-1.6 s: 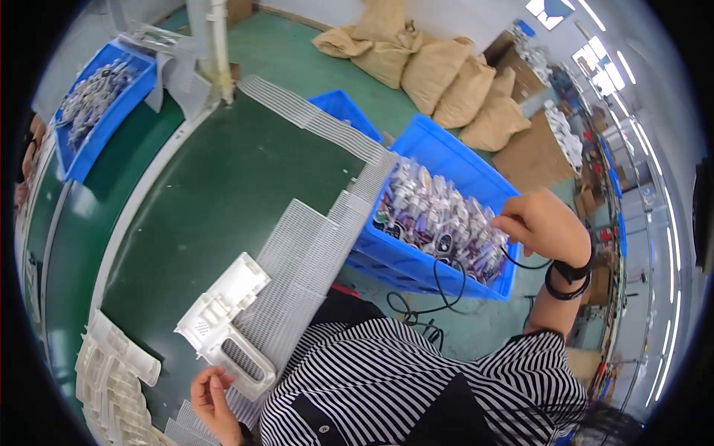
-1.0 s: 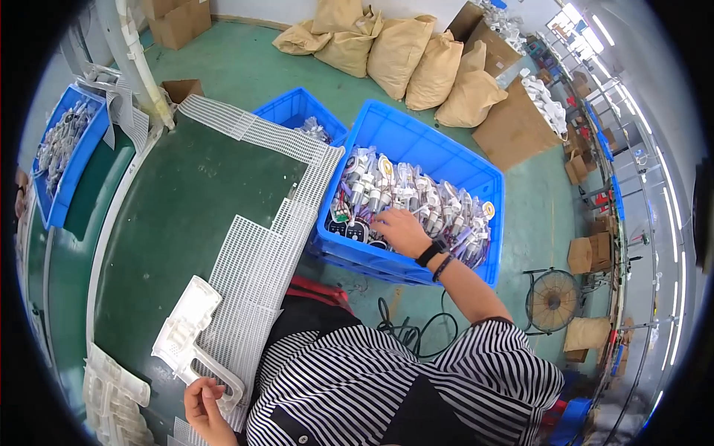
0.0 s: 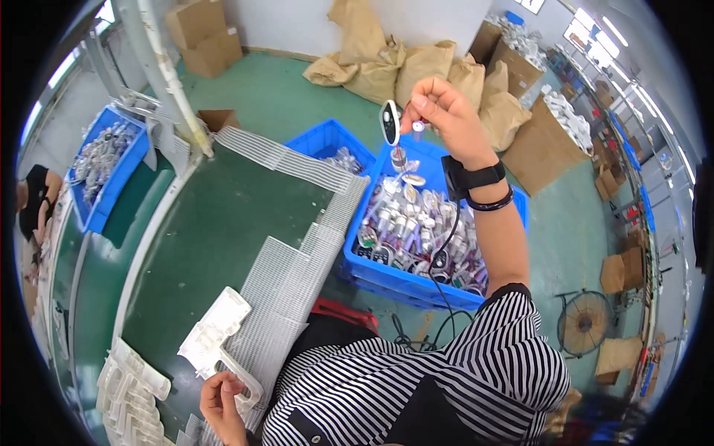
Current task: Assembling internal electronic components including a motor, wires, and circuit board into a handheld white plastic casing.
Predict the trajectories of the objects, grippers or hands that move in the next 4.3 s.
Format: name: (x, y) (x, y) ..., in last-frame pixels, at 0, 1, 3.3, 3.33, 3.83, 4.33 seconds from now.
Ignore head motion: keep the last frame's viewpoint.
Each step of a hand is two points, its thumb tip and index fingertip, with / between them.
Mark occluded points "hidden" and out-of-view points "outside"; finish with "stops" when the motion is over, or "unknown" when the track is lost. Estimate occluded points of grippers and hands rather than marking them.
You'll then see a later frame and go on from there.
wired motor, circuit board and battery assembly: (399, 153) (189, 296) (165, 325) (165, 324) (253, 311) (208, 342)
left hand: (226, 384)/(227, 373) (172, 311)/(171, 295) (128, 300)/(128, 279) (131, 305)/(128, 280) (220, 353)/(218, 324) (191, 371)/(189, 358)
right hand: (412, 99)/(408, 106) (228, 351)/(220, 339) (183, 330)/(151, 298) (184, 329)/(151, 288) (272, 301)/(246, 265) (224, 340)/(170, 304)

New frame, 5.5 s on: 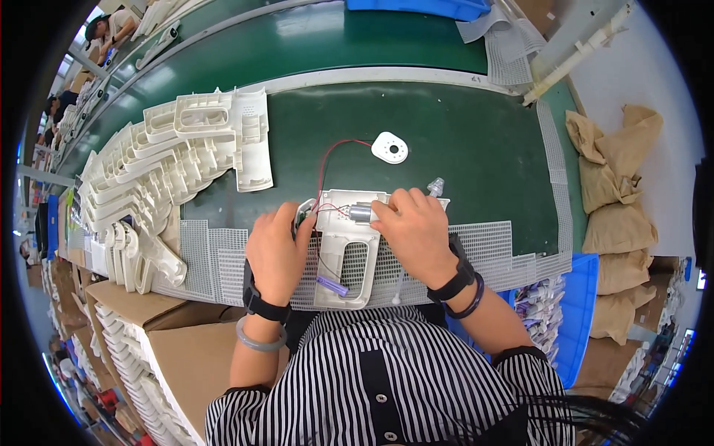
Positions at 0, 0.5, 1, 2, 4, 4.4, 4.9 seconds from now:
wired motor, circuit board and battery assembly: (360, 212) (359, 212) (359, 211) (356, 212) (328, 210) stops
left hand: (310, 219)/(295, 212) (309, 211)/(294, 209) (310, 211)/(295, 208) (314, 215)/(301, 198) (321, 273)/(321, 250) (321, 271)/(314, 250) (326, 272)/(325, 248)
right hand: (376, 226)/(376, 208) (375, 229)/(377, 209) (374, 228)/(376, 208) (372, 230)/(374, 208) (343, 228)/(331, 222) (340, 227)/(336, 222) (342, 230)/(339, 225)

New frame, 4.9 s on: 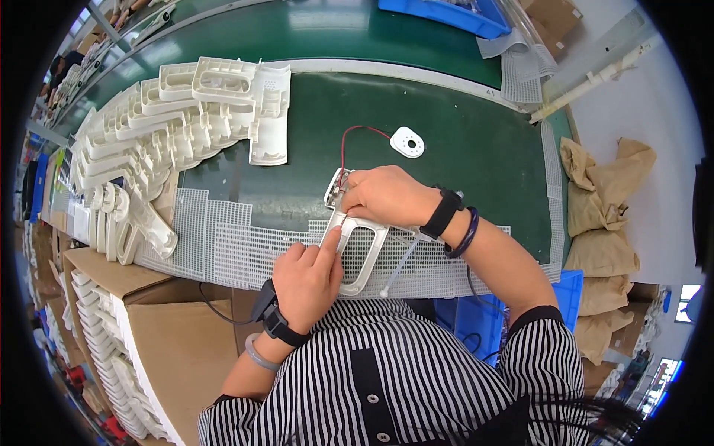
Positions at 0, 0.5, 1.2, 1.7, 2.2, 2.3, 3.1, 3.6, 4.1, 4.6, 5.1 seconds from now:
white plastic gun-shaped casing half: (357, 221) (358, 224) (365, 220) (380, 224) (380, 224) (380, 224) (370, 209) (395, 220) (415, 233) (365, 202) (369, 207)
wired motor, circuit board and battery assembly: (341, 191) (342, 192) (371, 201) (377, 200) (391, 209) (382, 207) (385, 209) (427, 215) (439, 226) (371, 200) (373, 204)
left hand: (332, 257)/(336, 232) (334, 255)/(338, 230) (328, 253)/(327, 218) (381, 154)/(389, 135) (397, 159)/(403, 143) (396, 157)/(401, 136) (441, 244)/(467, 206) (423, 206)/(433, 189) (426, 229)/(433, 218) (428, 229)/(437, 219) (432, 231)/(441, 219)
right hand: (353, 216)/(350, 211) (352, 217)/(352, 214) (434, 195)/(431, 179) (415, 259)/(414, 252) (449, 204)/(445, 200) (453, 181)/(450, 185) (441, 247)/(464, 198) (445, 246)/(469, 205) (444, 253)/(463, 213) (444, 250)/(461, 205) (454, 240)/(462, 209)

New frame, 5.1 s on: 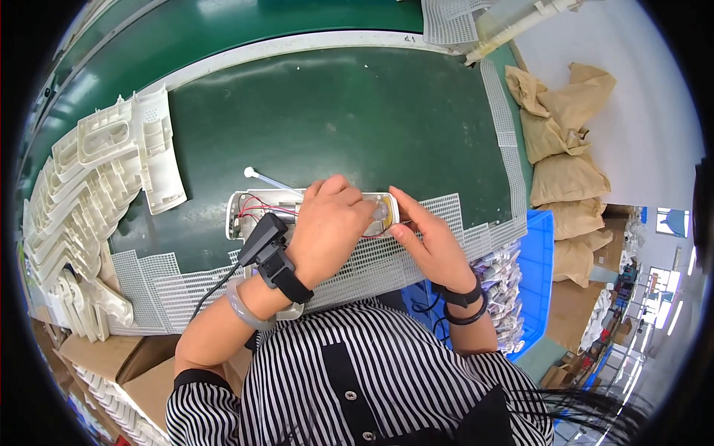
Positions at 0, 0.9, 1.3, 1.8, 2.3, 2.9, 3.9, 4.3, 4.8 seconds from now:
white plastic gun-shaped casing half: (288, 212) (289, 212) (293, 212) (279, 212) (300, 226) (295, 226) (293, 225) stops
left hand: (363, 223)/(370, 207) (365, 233)/(374, 218) (365, 234)/(374, 218) (354, 226)/(369, 206) (276, 232)/(285, 206) (277, 261)/(272, 229) (275, 259)/(270, 225) (279, 259)/(272, 226) (273, 252)/(270, 230)
right hand: (389, 230)/(393, 189) (383, 251)/(396, 204) (384, 250)/(397, 204) (380, 251)/(392, 204) (366, 250)/(369, 234) (367, 237)/(372, 233) (363, 231)/(364, 226) (363, 243)/(359, 232) (353, 251)/(358, 234)

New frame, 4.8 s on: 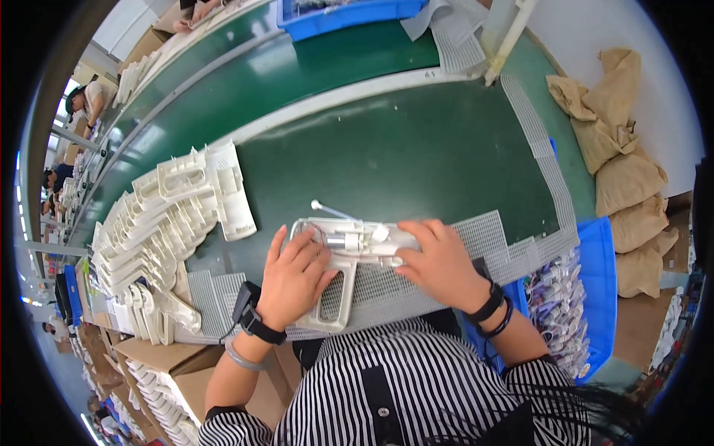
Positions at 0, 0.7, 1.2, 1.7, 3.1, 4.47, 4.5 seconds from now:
white plastic gun-shaped casing half: (346, 255) (342, 256) (345, 256) (344, 258) (353, 262) (370, 232) (370, 233)
wired motor, circuit board and battery assembly: (337, 241) (335, 240) (337, 242) (338, 242) (374, 246) (371, 251) (371, 252)
left hand: (329, 273)/(327, 255) (315, 237)/(318, 230) (317, 242)/(320, 233) (316, 244)/(322, 234) (373, 249)/(391, 231) (380, 266)/(384, 246) (381, 264)/(384, 246)

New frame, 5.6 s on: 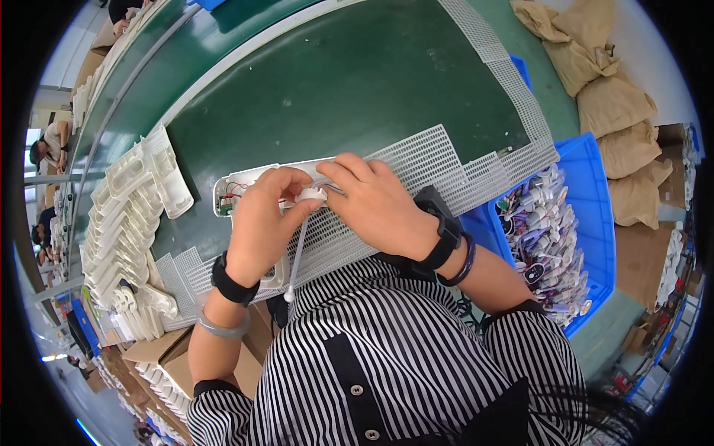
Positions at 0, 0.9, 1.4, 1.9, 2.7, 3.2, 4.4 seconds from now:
white plastic gun-shaped casing half: (292, 195) (280, 179) (277, 194) (270, 201) (284, 199) (193, 113) (165, 18)
wired motor, circuit board and battery assembly: (299, 196) (253, 194) (254, 188) (265, 195) (277, 181) (189, 90) (166, 20)
left hand: (312, 204)/(305, 187) (323, 215)/(320, 199) (293, 238)/(282, 200) (299, 250)/(287, 211) (244, 285)/(234, 268) (210, 287)/(207, 276) (206, 230)/(215, 223)
right hand: (340, 207)/(334, 195) (348, 201)/(334, 181) (351, 211)/(333, 190) (349, 235)/(323, 185) (297, 167)/(310, 163) (211, 74)/(228, 78) (171, 23)/(174, 25)

